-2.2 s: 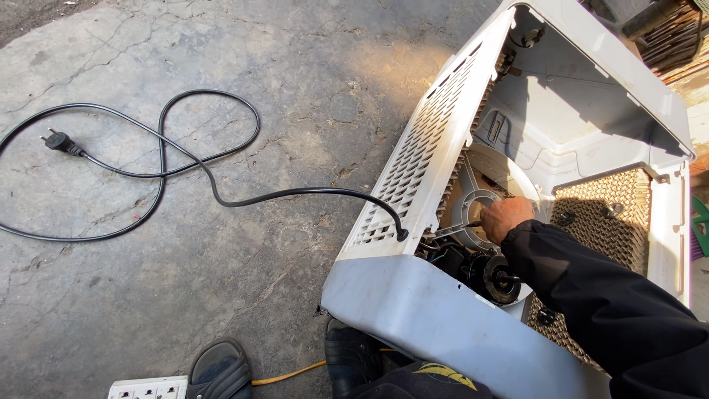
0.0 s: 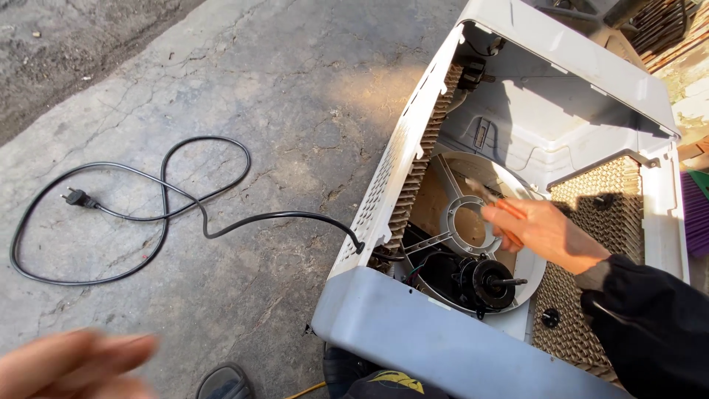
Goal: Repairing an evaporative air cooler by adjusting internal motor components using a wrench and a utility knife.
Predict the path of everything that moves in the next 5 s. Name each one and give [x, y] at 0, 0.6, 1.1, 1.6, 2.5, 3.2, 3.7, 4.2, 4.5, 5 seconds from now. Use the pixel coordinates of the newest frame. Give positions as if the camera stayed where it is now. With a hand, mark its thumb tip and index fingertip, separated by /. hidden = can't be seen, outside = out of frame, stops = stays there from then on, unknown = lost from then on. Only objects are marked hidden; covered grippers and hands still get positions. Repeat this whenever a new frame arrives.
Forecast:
orange-handled pliers: [496, 204] [468, 201] [490, 229] [480, 238] [467, 225] [462, 228] [465, 228] [467, 228] [469, 229] [476, 230]
right hand: [487, 213]/[492, 231] [466, 256]/[459, 196] [506, 240]/[493, 224] [490, 247]/[478, 227] [478, 223]/[481, 221] [474, 211]/[471, 214] [473, 213]/[473, 212] [478, 212]/[479, 220] [478, 217]/[480, 218] [490, 228]/[494, 229]

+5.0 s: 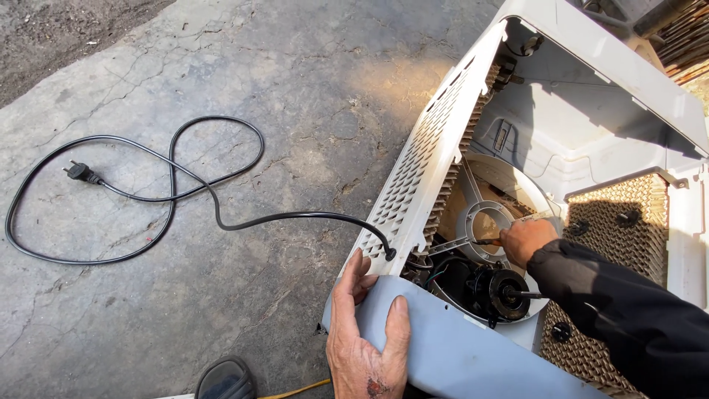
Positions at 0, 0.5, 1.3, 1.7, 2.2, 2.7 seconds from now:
orange-handled pliers: [492, 242] [487, 245] [489, 242] [505, 249] [503, 239] [550, 243]
left hand: [398, 303]/[355, 252] [394, 302]/[355, 252] [395, 302]/[355, 253] [392, 302]/[356, 253] [391, 303]/[357, 254] [442, 303]/[413, 253]
right hand: [507, 241]/[510, 242] [501, 246]/[506, 245] [507, 243]/[512, 248] [521, 255]/[522, 251] [496, 246]/[514, 256] [536, 246]/[534, 279]

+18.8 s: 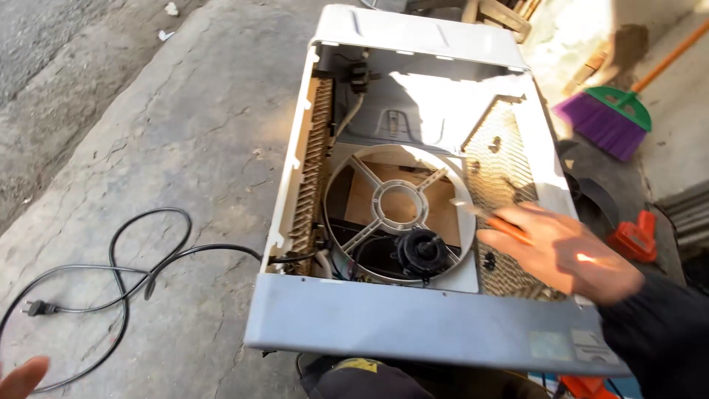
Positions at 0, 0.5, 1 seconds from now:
orange-handled pliers: [493, 221] [411, 203] [339, 189]
right hand: [484, 239]/[478, 231] [402, 204]/[430, 210] [351, 165]/[336, 219]

